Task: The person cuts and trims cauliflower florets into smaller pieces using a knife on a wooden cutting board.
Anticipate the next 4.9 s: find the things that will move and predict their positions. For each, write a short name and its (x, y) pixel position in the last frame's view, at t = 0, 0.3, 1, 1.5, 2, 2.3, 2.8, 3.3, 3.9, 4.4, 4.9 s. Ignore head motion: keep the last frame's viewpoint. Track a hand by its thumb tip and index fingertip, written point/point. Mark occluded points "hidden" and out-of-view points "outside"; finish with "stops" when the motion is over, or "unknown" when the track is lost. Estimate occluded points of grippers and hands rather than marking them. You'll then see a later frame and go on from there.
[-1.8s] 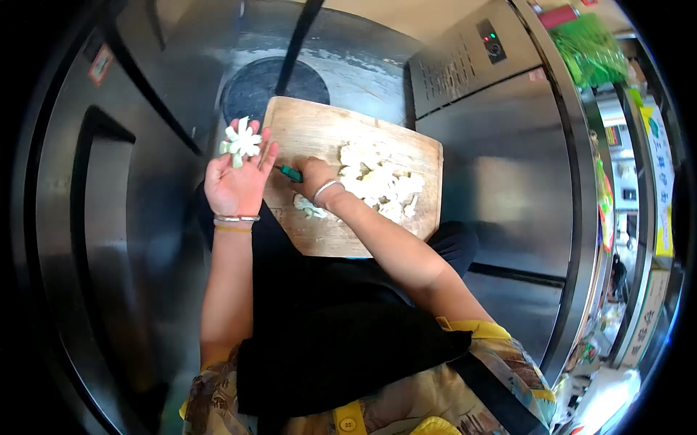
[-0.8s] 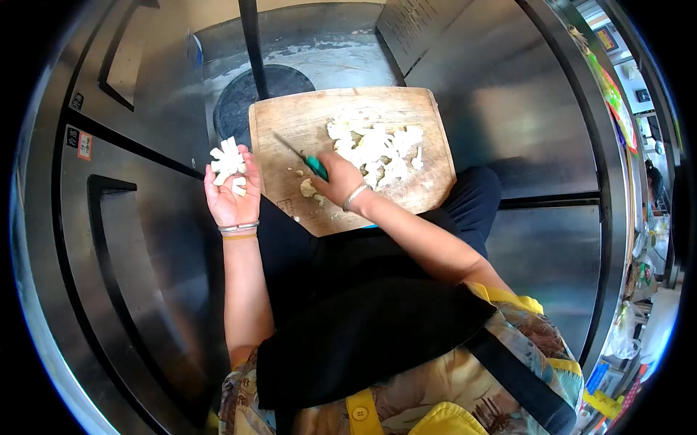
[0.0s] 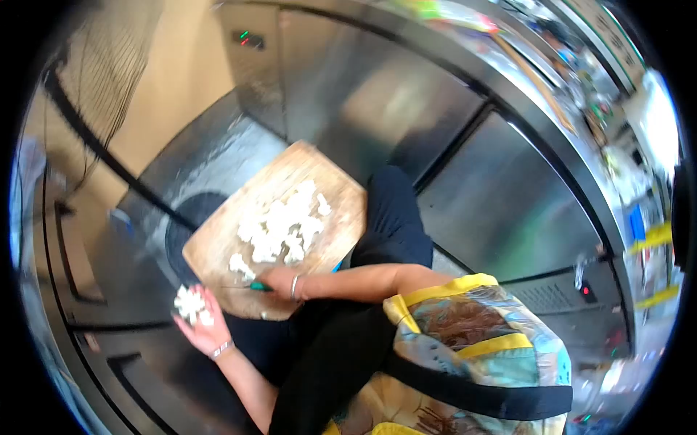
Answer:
green-handled knife: (256, 286) (235, 301) (288, 286) (321, 311) (262, 286) (313, 255) (309, 248) (302, 271) (282, 368) (256, 281) (247, 318)
wooden cutting board: (277, 231) (277, 231) (277, 231) (277, 231) (277, 231) (277, 231) (277, 231) (277, 231) (277, 231) (293, 218) (287, 239)
handful of cauliflower trimmings: (193, 304) (226, 305) (290, 330) (293, 350) (294, 280) (320, 264) (512, 277) hidden hidden hidden hidden
left hand: (175, 315)/(183, 290) (211, 300)/(220, 289) (265, 332)/(283, 301) (268, 352)/(276, 328) (301, 284)/(290, 267) (348, 264)/(310, 241) (330, 252)/(322, 234) (328, 273)/(329, 255) (302, 360)/(289, 350) (257, 297)/(238, 302) (258, 315)/(244, 322)
right hand: (266, 292)/(265, 288) (253, 306)/(241, 292) (303, 302)/(296, 301) (292, 323)/(285, 326) (296, 270)/(292, 290) (304, 243)/(304, 260) (503, 271)/(503, 279) (484, 284)/(484, 283) (334, 266)/(319, 256) (349, 185)/(349, 182) (348, 187)/(362, 188)

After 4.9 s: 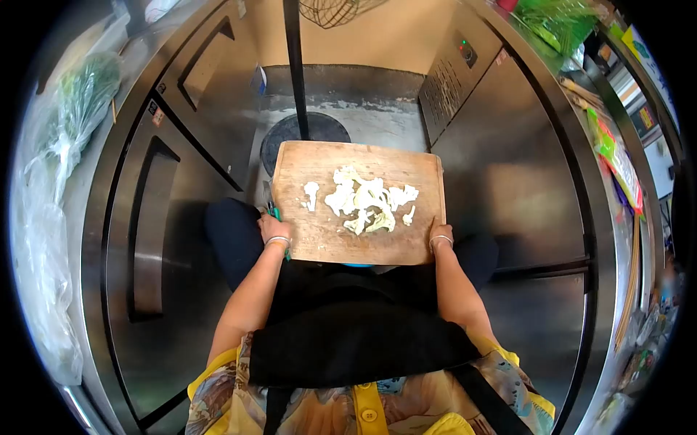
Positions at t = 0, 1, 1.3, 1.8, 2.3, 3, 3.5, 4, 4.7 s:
green-handled knife: (274, 215) (299, 214) (334, 206) (342, 226) (337, 208) (331, 215) (330, 224) (331, 227) (345, 235)
long-stemmed cauliflower floret: (311, 194) (311, 194) (311, 194) (312, 185) (309, 193) (305, 207) (303, 214) (303, 215) (299, 177)
left hand: (283, 222)/(268, 215) (310, 224)/(305, 221) (340, 212)/(343, 207) (309, 194)/(320, 177) (300, 198)/(304, 185) (303, 207)/(306, 206) (303, 207)/(306, 205) (304, 207)/(307, 208) (305, 181)/(305, 173)
right hand: (435, 215)/(442, 227) (398, 215)/(402, 205) (340, 239)/(345, 213) (329, 233)/(338, 225) (329, 216)/(334, 203) (327, 223)/(332, 219) (328, 232)/(337, 225) (328, 233)/(337, 228) (341, 240)/(344, 233)

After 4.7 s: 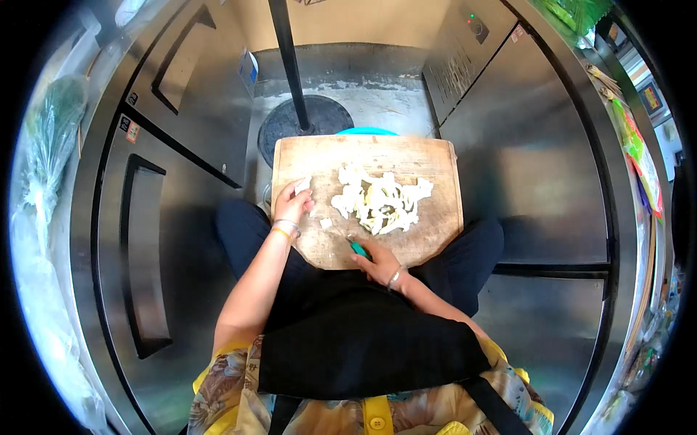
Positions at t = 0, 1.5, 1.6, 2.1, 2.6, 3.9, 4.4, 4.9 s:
green-handled knife: (357, 248) (366, 245) (366, 245) (368, 245) (365, 242) (342, 237) (359, 244) (362, 243)
long-stemmed cauliflower floret: (302, 186) (315, 178) stops
small cauliflower floret: hidden hidden (329, 209) (324, 210) (315, 224) (314, 221) (297, 164) (313, 163)
left hand: (308, 190)/(307, 180) (317, 222)/(314, 215) (327, 217)/(323, 207) (321, 213)/(315, 201) (311, 216)/(311, 213) (315, 222)/(316, 217) (301, 167)/(298, 162) (268, 162)/(273, 170)
right hand: (353, 256)/(356, 245) (366, 258)/(371, 251) (365, 259)/(371, 251) (366, 259)/(372, 254) (366, 254)/(368, 255) (342, 249)/(351, 244) (358, 255)/(362, 245) (360, 255)/(363, 247)

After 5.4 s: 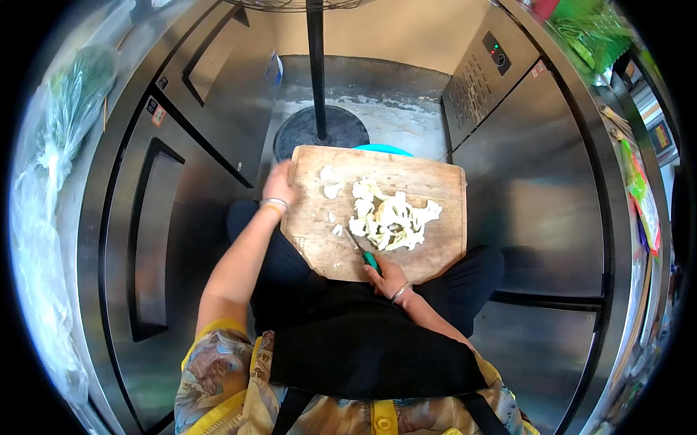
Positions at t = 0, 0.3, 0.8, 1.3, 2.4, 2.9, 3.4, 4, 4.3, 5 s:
green-handled knife: (368, 257) (368, 257) (369, 254) (370, 266) (377, 259) (385, 249) (386, 252) (372, 256) stops
small cauliflower piece: hidden hidden hidden hidden (321, 187) (349, 218) stops
slender cauliflower floret: hidden hidden hidden hidden hidden (361, 232) (351, 220) (348, 232) (347, 236) (300, 203)
left hand: (290, 183)/(291, 164) (302, 198)/(305, 181) (330, 224)/(333, 212) (344, 231)/(345, 220) (313, 185)/(311, 177) (340, 220)/(343, 206) (346, 222)/(344, 215) (342, 228)/(342, 227) (341, 232)/(343, 233) (308, 196)/(305, 194)
right hand: (366, 267)/(369, 259) (366, 267)/(369, 261) (369, 267)/(373, 270) (372, 274)/(377, 272) (375, 271)/(378, 264) (380, 263)/(382, 261) (382, 263)/(386, 260) (371, 268)/(377, 261) stops

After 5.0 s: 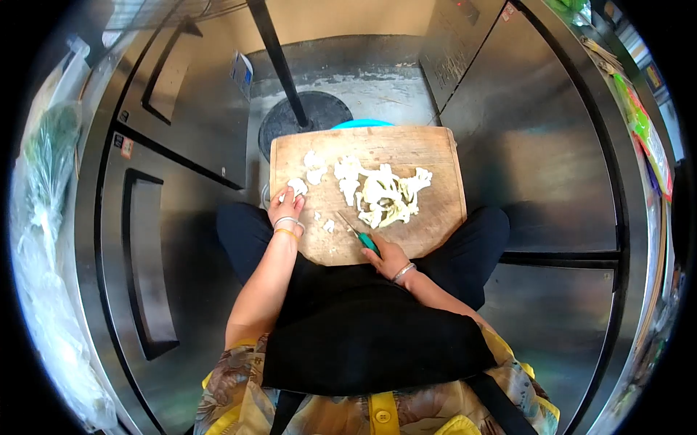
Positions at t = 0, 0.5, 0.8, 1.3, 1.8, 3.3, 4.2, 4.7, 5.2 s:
green-handled knife: (364, 238) (366, 236) (368, 235) (369, 234) (368, 235) (347, 230) (346, 242) stops
slender cauliflower floret: (284, 196) (289, 170) (294, 161) (295, 160) (295, 160) hidden hidden hidden hidden
large cauliflower floret: (347, 169) (347, 169) (347, 169) (352, 169) (312, 192) (299, 215) (320, 225) stops
left hand: (291, 187)/(288, 186) (295, 169)/(290, 162) (295, 162)/(294, 157) (351, 177)/(354, 162) (300, 180)/(309, 176) (288, 208)/(289, 198) (317, 228)/(310, 221) (322, 235)/(311, 227) (322, 234)/(313, 227)
right hand: (364, 249)/(369, 237) (365, 247)/(370, 248) (367, 245)/(370, 248) (368, 245)/(370, 248) (366, 246)/(368, 245) (347, 242)/(356, 237) (346, 252)/(356, 243) stops

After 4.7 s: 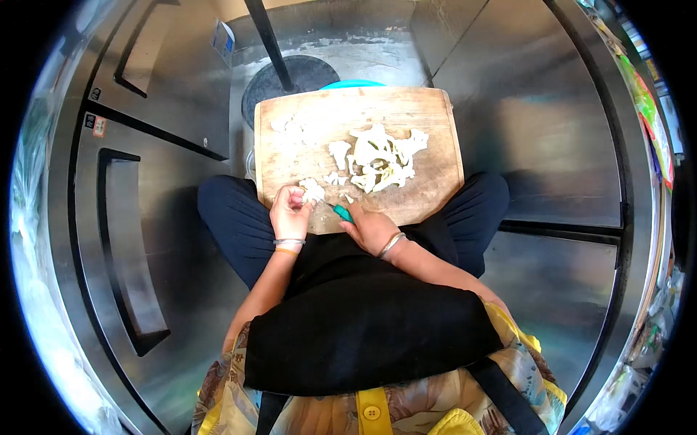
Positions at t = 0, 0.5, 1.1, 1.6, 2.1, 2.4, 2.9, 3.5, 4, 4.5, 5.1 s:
green-handled knife: (341, 211) (341, 211) (338, 208) (336, 206) (346, 208) (349, 193) (307, 163) (332, 104) (302, 165) (314, 157) (309, 156)
large cauliflower floret: (311, 191) (311, 191) (313, 189) (314, 189) (307, 192) (289, 193) (295, 187) (296, 189) (299, 182) (303, 192) (313, 195)
left hand: (312, 202)/(301, 194) (312, 201)/(302, 194) (312, 198)/(301, 193) (309, 199)/(300, 192) (300, 194)/(292, 188) (271, 186)/(277, 180) (270, 185)/(275, 173) (270, 187)/(275, 172) (277, 183)/(282, 170) (303, 195)/(294, 185) (302, 198)/(297, 180)
right hand: (343, 223)/(351, 211) (344, 223)/(350, 209) (342, 221)/(349, 209) (339, 218)/(350, 210) (347, 217)/(355, 209) (345, 209)/(353, 199) (314, 179)/(314, 159) (322, 120)/(327, 113) (294, 190)/(300, 176) (301, 180)/(308, 165) (304, 187)/(307, 162)

